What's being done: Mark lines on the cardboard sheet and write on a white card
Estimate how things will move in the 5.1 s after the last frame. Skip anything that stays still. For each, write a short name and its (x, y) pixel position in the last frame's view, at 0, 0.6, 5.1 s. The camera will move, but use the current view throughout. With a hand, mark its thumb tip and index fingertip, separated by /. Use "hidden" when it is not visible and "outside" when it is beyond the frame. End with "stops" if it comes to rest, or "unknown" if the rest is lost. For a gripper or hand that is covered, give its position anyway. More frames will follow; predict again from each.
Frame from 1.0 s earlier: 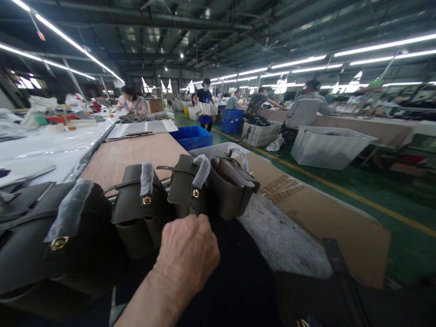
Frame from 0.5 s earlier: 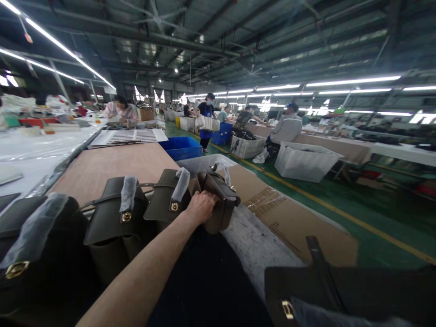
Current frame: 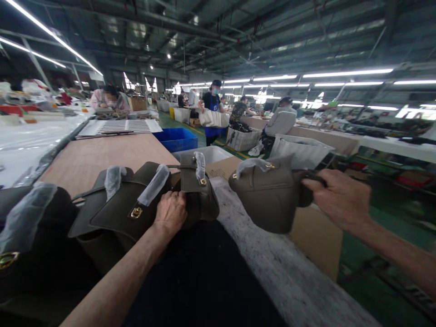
olive handbag with wrapped handle: (270, 193) (224, 192) hidden
left hand: (180, 206)/(182, 200) (187, 207)/(193, 199) unknown
right hand: (297, 181)/(307, 189) (239, 190)/(239, 191) unknown

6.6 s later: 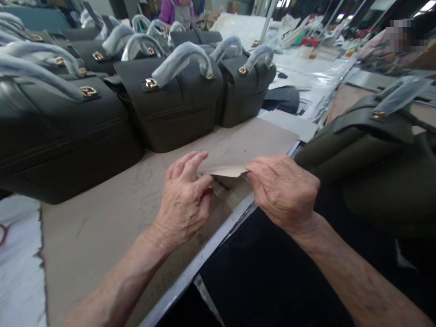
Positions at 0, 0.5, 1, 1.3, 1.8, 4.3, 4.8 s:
tan cardboard sheet: (249, 148) (254, 146) (250, 139) (250, 140) (250, 142) (240, 167) (240, 167)
thin black and yellow pen: (221, 184) (223, 182) (224, 189) (233, 197) (281, 188) hidden hidden
left hand: (207, 188)/(215, 180) (206, 172)/(218, 161) (203, 166)/(212, 153) (202, 162)/(209, 148) (200, 169)/(205, 151) unknown
right hand: (252, 169)/(250, 170) (233, 188)/(235, 187) (230, 198)/(227, 192) (242, 206)/(240, 205) (259, 191)/(264, 194) unknown

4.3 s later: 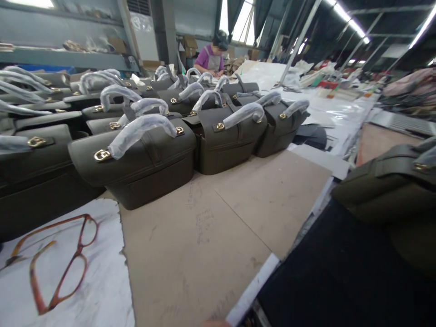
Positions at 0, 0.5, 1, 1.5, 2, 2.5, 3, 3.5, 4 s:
thin black and yellow pen: hidden hidden (288, 260) (254, 226) (249, 224) stops

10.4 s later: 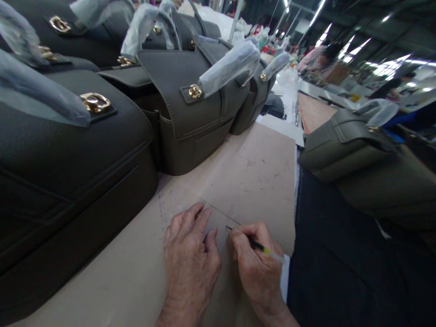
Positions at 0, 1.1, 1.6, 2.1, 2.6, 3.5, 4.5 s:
thin black and yellow pen: (258, 245) (260, 241) (267, 243) (270, 246) (277, 248) (274, 241) (264, 239)
right hand: (239, 228)/(238, 237) (240, 225)/(240, 235) (244, 223)/(245, 233) (247, 228)/(246, 239) (252, 228)/(251, 239) (250, 224)/(251, 235) (246, 228)/(247, 234)

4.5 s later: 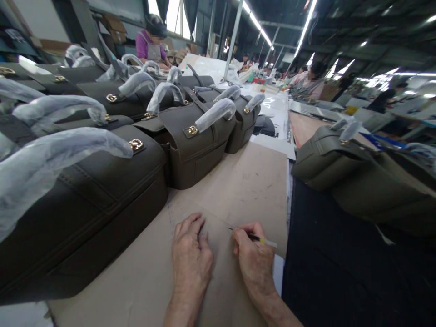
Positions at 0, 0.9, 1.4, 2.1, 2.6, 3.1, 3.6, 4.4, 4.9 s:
thin black and yellow pen: (254, 237) (252, 236) (252, 236) (258, 238) (262, 240) (263, 242) (255, 234) (255, 230) (253, 226)
left hand: (200, 232)/(204, 220) (197, 230)/(202, 221) (196, 229)/(202, 220) (198, 230)/(202, 221) (200, 232)/(202, 221) (199, 240)/(201, 227) (198, 239)/(202, 227) (205, 239)/(204, 227) outside/(208, 318)

